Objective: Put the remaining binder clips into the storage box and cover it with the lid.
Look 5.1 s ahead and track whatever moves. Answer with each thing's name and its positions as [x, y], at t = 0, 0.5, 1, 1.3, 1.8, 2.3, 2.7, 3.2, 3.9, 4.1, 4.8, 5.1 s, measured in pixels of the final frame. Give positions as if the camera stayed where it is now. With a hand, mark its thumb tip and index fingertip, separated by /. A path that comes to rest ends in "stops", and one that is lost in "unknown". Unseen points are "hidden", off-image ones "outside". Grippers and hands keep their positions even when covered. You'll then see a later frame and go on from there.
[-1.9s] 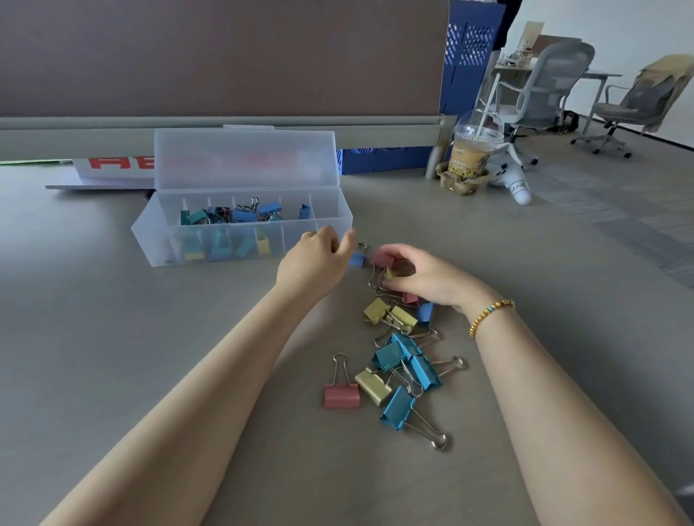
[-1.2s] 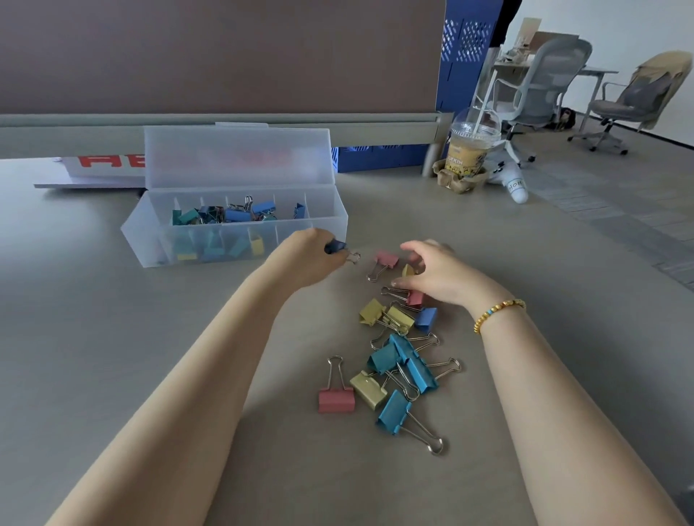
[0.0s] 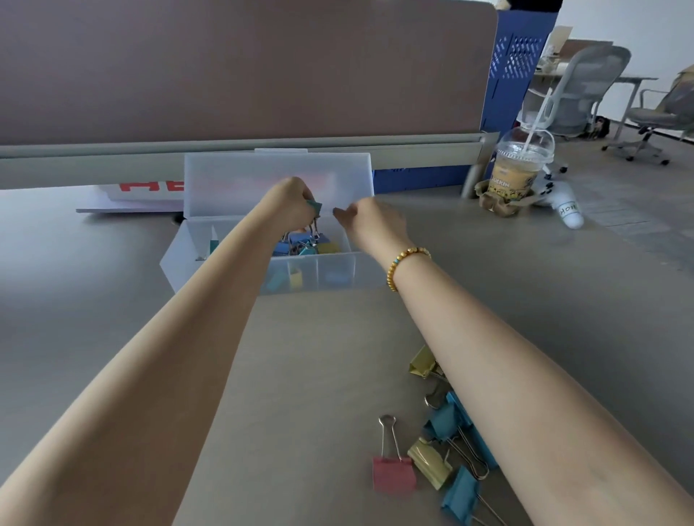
small pink binder clip: [435, 302] [435, 302] [425, 307] [399, 323] [379, 365] [364, 350] [353, 322] hidden hidden hidden hidden hidden
small pink binder clip: [473, 346] [473, 346] [473, 346] [458, 334] [451, 321] [444, 324] [453, 299] [337, 228] [320, 231] [320, 231] hidden hidden
small blue binder clip: [487, 372] [487, 372] [488, 370] [465, 352] [461, 336] [449, 339] hidden hidden [337, 236] [337, 243] hidden hidden
yellow binder clip: [423, 362] [423, 362] [423, 362] [408, 344] [402, 340] [370, 311] [351, 285] [293, 194] [289, 200] [293, 201] [327, 202] [330, 206]
yellow binder clip: [452, 368] [452, 368] [452, 368] [432, 350] [417, 343] stops
teal binder clip: [458, 406] [458, 406] [458, 406] [435, 383] stops
left hand: [310, 210]/[311, 220] [385, 229]/[392, 227] [414, 309]/[424, 298] [386, 290]/[390, 293] [418, 354]/[409, 327] [405, 322]/[373, 313] [381, 280]/[364, 296] [306, 179]/[302, 192] [306, 190]/[299, 205] [307, 190]/[296, 212] [343, 203]/[313, 203] [352, 208]/[320, 223]
right hand: [340, 204]/[352, 233] [465, 268]/[447, 261] [469, 391]/[453, 316] [445, 359]/[438, 304] [438, 340]/[436, 309] [434, 340]/[435, 311] [451, 307]/[448, 302] [335, 214]/[334, 228] [317, 218]/[333, 203] [336, 225]/[334, 206] [364, 202]/[350, 199] [368, 202]/[350, 196]

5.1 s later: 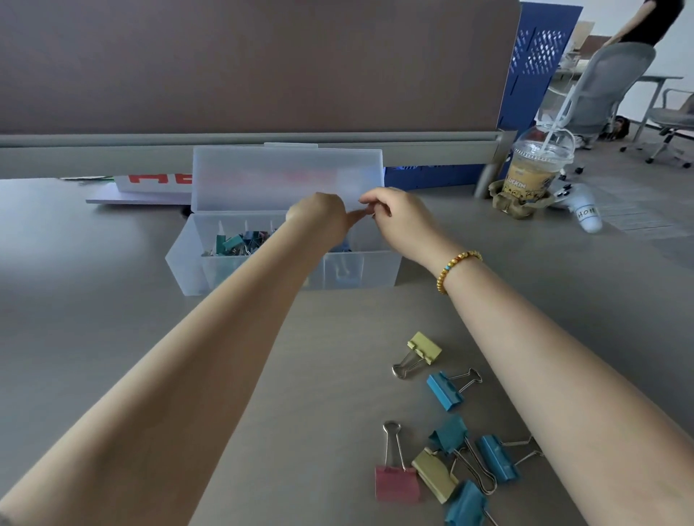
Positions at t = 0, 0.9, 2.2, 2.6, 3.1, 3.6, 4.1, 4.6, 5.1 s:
yellow binder clip: [340, 204] [350, 217] [342, 234] [349, 228] [347, 231] [346, 235] stops
yellow binder clip: [424, 347] [424, 347] [424, 347] [424, 347] [424, 347] [424, 347] [428, 349] [379, 333] [348, 365]
teal binder clip: [445, 392] [445, 392] [445, 392] [445, 392] [445, 392] [445, 392] [445, 392] [434, 385] [431, 385]
teal binder clip: [449, 434] [449, 434] [449, 434] [449, 434] [449, 434] [449, 434] [449, 434] [449, 434] [431, 424]
left hand: [363, 206]/[329, 220] [338, 239]/[329, 241] [352, 225]/[356, 226] [350, 215]/[337, 209] [360, 222]/[353, 206] [372, 214]/[354, 209] [432, 344]/[428, 311] [391, 339]/[387, 314] [370, 409]/[393, 356]
right hand: [379, 200]/[361, 194] [351, 219]/[355, 214] [388, 198]/[371, 190] [393, 205]/[377, 197] [389, 211]/[373, 204] [405, 217]/[388, 209] [450, 325]/[433, 309] [441, 401]/[420, 358] [428, 438]/[400, 355]

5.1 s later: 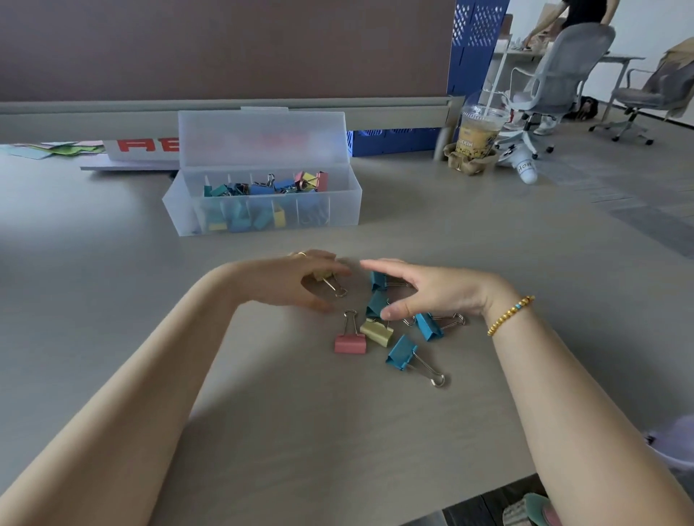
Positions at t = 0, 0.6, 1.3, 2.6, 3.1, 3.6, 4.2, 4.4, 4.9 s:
yellow binder clip: [317, 278] [312, 262] [335, 266] [321, 246] [312, 228] [301, 143] [303, 136] hidden hidden
teal binder clip: [378, 280] [382, 265] [379, 251] [373, 251] [385, 249] [350, 148] [334, 190] [334, 190] hidden
teal binder clip: [377, 305] [397, 280] [388, 262] [381, 261] [388, 254] [358, 150] hidden hidden hidden
large yellow binder clip: [376, 332] [356, 289] [350, 278] [324, 247] [316, 228] [300, 141] hidden hidden hidden
left hand: [334, 304]/[353, 270] [332, 254]/[311, 247] [368, 288]/[334, 273] [345, 249]/[317, 246] [333, 225]/[328, 239] [314, 147]/[296, 155] [320, 137]/[300, 149] [345, 146]/[331, 149] [358, 160]/[327, 179]
right hand: [375, 313]/[356, 264] [384, 281]/[374, 246] [381, 259]/[384, 242] [365, 272]/[370, 235] [363, 253]/[379, 245] [346, 154]/[347, 152] [357, 148]/[344, 149] [377, 146]/[361, 142] [382, 153]/[365, 142]

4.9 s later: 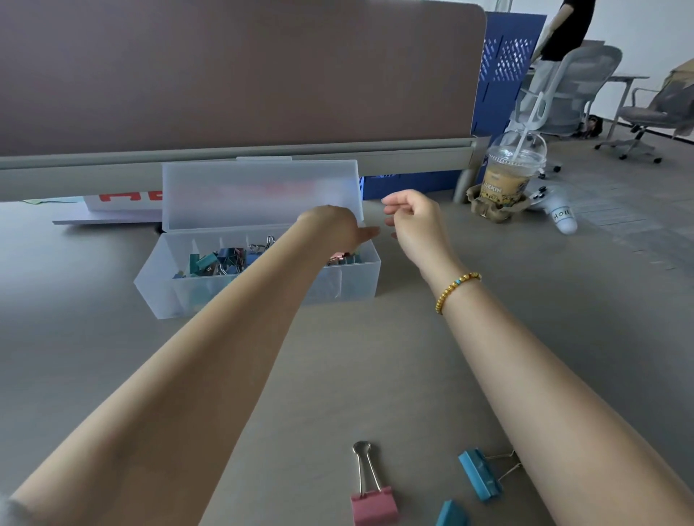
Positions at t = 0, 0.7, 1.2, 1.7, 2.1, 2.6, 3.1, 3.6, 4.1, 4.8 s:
teal binder clip: [479, 474] [479, 474] [479, 474] [479, 474] [479, 474] [479, 474] [454, 438] [434, 408] [442, 375] [415, 357]
teal binder clip: [452, 514] [452, 514] [452, 514] [452, 514] [452, 514] [452, 514] [431, 449] [404, 386] [409, 381] [332, 372]
large yellow binder clip: hidden [347, 241] hidden hidden hidden [320, 254] stops
large pink binder clip: [374, 506] [374, 506] [374, 506] [374, 506] [374, 506] [374, 506] [370, 433] [375, 428] [380, 423] [299, 407]
left hand: [376, 220]/[339, 245] [343, 218]/[330, 211] [351, 260]/[345, 256] [337, 236]/[308, 231] [337, 214]/[323, 217] [403, 432]/[395, 379] [384, 427]/[397, 381] [346, 355]/[339, 343] [429, 386]/[387, 364] [343, 384]/[341, 356]
right hand: [405, 214]/[384, 200] [386, 221]/[371, 212] [382, 230]/[361, 220] [381, 230]/[361, 216] [398, 241]/[376, 225] [431, 354]/[409, 338] [387, 466]/[389, 382] [423, 389]/[423, 341] [422, 387]/[423, 365] [405, 365]/[402, 338]

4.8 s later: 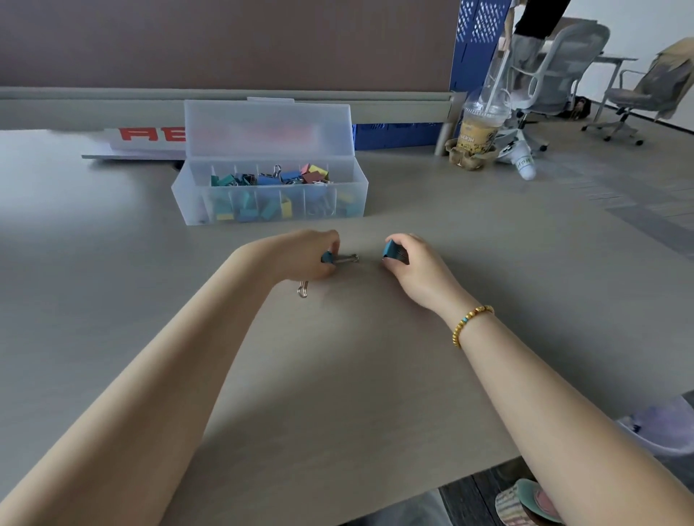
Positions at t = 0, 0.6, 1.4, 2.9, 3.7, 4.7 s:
teal binder clip: [393, 251] [371, 144] [342, 174] hidden hidden hidden
teal binder clip: [329, 258] [319, 183] [415, 391] [368, 281] [351, 153] hidden
large pink binder clip: [304, 279] [287, 205] hidden [340, 174] hidden [334, 140]
left hand: [337, 264]/[335, 250] [335, 191]/[332, 189] [318, 158]/[324, 164] [370, 297]/[392, 275] [362, 152]/[350, 166] [291, 157]/[300, 160]
right hand: [385, 255]/[383, 239] [361, 140]/[362, 145] [368, 160]/[362, 151] [416, 224]/[405, 210] [392, 188]/[381, 175] [343, 151]/[344, 166]

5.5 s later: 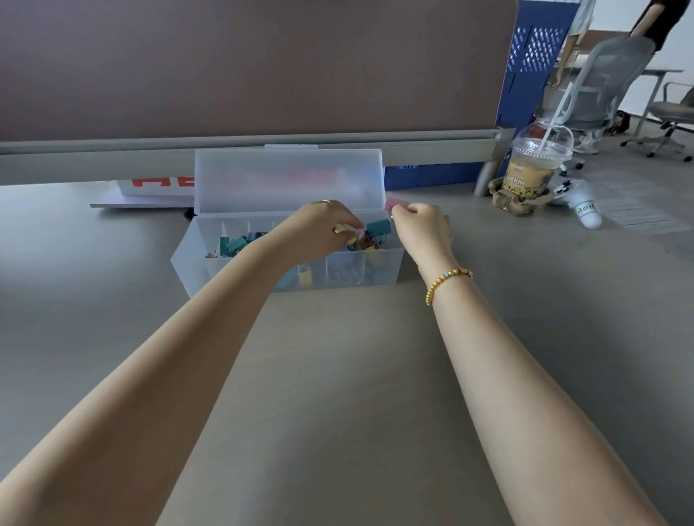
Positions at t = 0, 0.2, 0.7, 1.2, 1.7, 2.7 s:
translucent storage box with hinged lid: [290, 234] [290, 234] [290, 234] [290, 234] [250, 262] [261, 273]
large pink binder clip: [395, 206] [389, 211] [374, 244] [374, 244] hidden hidden
left hand: [347, 227]/[360, 223] [358, 224]/[363, 219] [318, 192]/[329, 196] [252, 234]/[266, 231] [145, 208]/[129, 219] [134, 242]/[148, 226]
right hand: [398, 211]/[400, 229] [395, 220]/[398, 239] [392, 212]/[397, 200] [381, 241]/[364, 214] [335, 212]/[336, 241] [349, 213]/[340, 214]

